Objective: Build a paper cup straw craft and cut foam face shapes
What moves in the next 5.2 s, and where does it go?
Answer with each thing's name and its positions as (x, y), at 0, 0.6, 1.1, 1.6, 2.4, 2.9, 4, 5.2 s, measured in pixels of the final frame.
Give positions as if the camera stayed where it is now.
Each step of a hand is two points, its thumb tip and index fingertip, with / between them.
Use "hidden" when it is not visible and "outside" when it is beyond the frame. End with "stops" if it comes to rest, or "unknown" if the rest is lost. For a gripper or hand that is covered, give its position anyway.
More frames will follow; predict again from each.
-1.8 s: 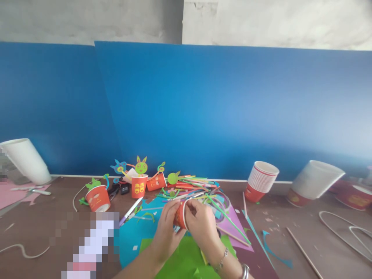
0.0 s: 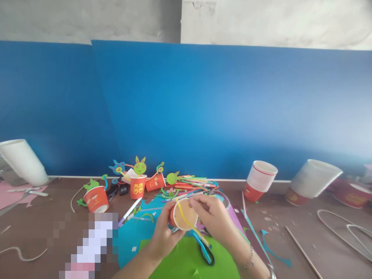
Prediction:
red paper cup: (183, 215) (178, 211) (186, 227) (191, 237) (191, 237) (179, 215) stops
joined yellow and blue straws: (198, 234) (186, 215) (196, 240) (201, 253) (199, 240) (186, 211) (187, 210) (185, 206)
left hand: (187, 225)/(179, 204) (183, 219)/(174, 201) (191, 240)/(184, 210) (195, 256)/(187, 218) (198, 251)/(193, 224) (183, 221)/(176, 202) stops
right hand: (193, 202)/(189, 210) (197, 220)/(188, 218) (197, 193)/(193, 206) (186, 210)/(189, 217) (198, 191)/(195, 197) (192, 216)/(192, 221) (192, 213)/(188, 219) (190, 213)/(186, 203)

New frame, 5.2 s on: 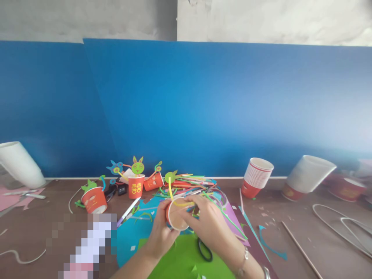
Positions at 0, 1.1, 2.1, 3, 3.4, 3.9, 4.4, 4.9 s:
red paper cup: (177, 215) (179, 217) (178, 217) (169, 204) (169, 204) (176, 210) (178, 212) (179, 214)
joined yellow and blue straws: (183, 205) (184, 202) (185, 206) (165, 188) (166, 188) (175, 194) (178, 195) (180, 196)
left hand: (182, 221)/(173, 201) (181, 220)/(176, 203) (180, 222)/(177, 203) (174, 209)/(167, 200) (175, 209)/(167, 201) (181, 218)/(175, 201) (183, 223)/(179, 203) (184, 227)/(180, 204)
right hand: (188, 211)/(184, 201) (190, 221)/(186, 228) (194, 225)/(196, 231) (183, 210)/(181, 213) (181, 210)/(177, 204) (189, 219)/(182, 220) (188, 223)/(185, 225) (190, 228)/(182, 231)

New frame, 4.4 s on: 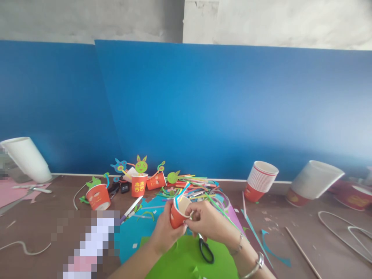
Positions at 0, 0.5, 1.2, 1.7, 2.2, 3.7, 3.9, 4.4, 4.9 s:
red paper cup: (180, 212) (181, 215) (182, 218) (182, 218) (183, 219) (184, 218) (184, 219) (182, 219) (184, 211)
joined yellow and blue straws: (180, 195) (183, 197) (186, 200) (189, 200) (190, 202) (205, 202) hidden hidden hidden
left hand: (185, 223)/(181, 203) (185, 227)/(182, 205) (186, 229)/(183, 205) (186, 231)/(184, 205) (188, 234)/(185, 207) (191, 232)/(189, 206) (190, 233)/(190, 207) (190, 231)/(188, 207) (182, 220)/(182, 207)
right hand: (190, 223)/(187, 225) (192, 229)/(184, 231) (192, 217)/(186, 224) (196, 227)/(193, 230) (194, 227)/(196, 231) (190, 221)/(183, 225) (188, 221)/(185, 232) (187, 218)/(188, 227) (187, 213)/(184, 219)

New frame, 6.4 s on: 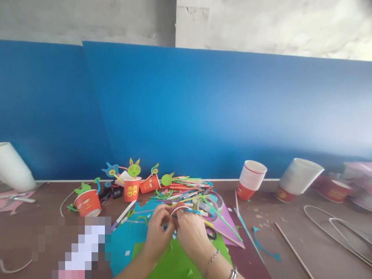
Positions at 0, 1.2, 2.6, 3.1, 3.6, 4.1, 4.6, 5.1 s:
red paper cup: (179, 215) (179, 208) (172, 207) (179, 211) (173, 205) (173, 208) (177, 210) (182, 215)
joined yellow and blue straws: (196, 212) (194, 198) (174, 185) (184, 198) (174, 190) (170, 185) (181, 192) (184, 197)
left hand: (175, 214)/(172, 225) (171, 207)/(171, 207) (176, 205)/(175, 200) (190, 225)/(181, 198) (182, 212)/(173, 197) (173, 202)/(175, 197) (185, 217)/(179, 197) (180, 211)/(180, 196)
right hand: (181, 220)/(178, 219) (181, 210)/(178, 209) (194, 201)/(194, 211) (185, 203)/(181, 199) (187, 199)/(186, 195) (187, 194)/(185, 196) (189, 191)/(188, 195) (185, 197)/(184, 201)

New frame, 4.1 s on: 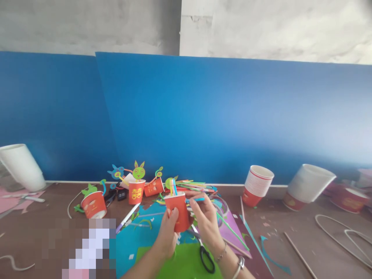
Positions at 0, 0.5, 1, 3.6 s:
red paper cup: (177, 212) (181, 215) (186, 220) (187, 215)
joined yellow and blue straws: (174, 188) (185, 196) (188, 202) (190, 203)
left hand: (177, 206)/(179, 201) (189, 221)/(183, 202) (184, 215)/(184, 201) (196, 227)/(182, 195)

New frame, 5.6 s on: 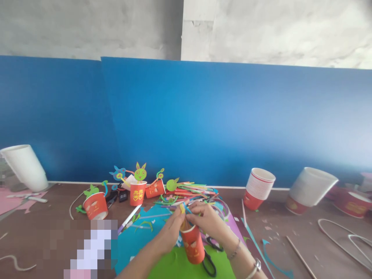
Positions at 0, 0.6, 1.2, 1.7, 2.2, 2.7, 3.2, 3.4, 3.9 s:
red paper cup: (192, 242) (189, 223) (192, 231) (191, 243) (191, 248) (186, 226) (190, 238) (189, 239) (187, 243)
joined yellow and blue straws: (185, 213) (191, 198) (189, 206) (186, 215) (186, 217) (189, 202) (186, 211) stops
left hand: (183, 211)/(188, 203) (180, 202)/(184, 201) (181, 204)/(184, 207) (187, 207)/(186, 216) (188, 209)/(189, 213) (188, 217)/(179, 189) (183, 205)/(188, 208) (186, 208)/(186, 215) (186, 209)/(185, 219)
right hand: (188, 215)/(201, 225) (193, 198)/(188, 203) (191, 208)/(201, 219) (191, 216)/(204, 224) (189, 217)/(199, 227) (191, 203)/(194, 215) (189, 208)/(197, 221) (188, 210)/(195, 221) (188, 212)/(199, 223)

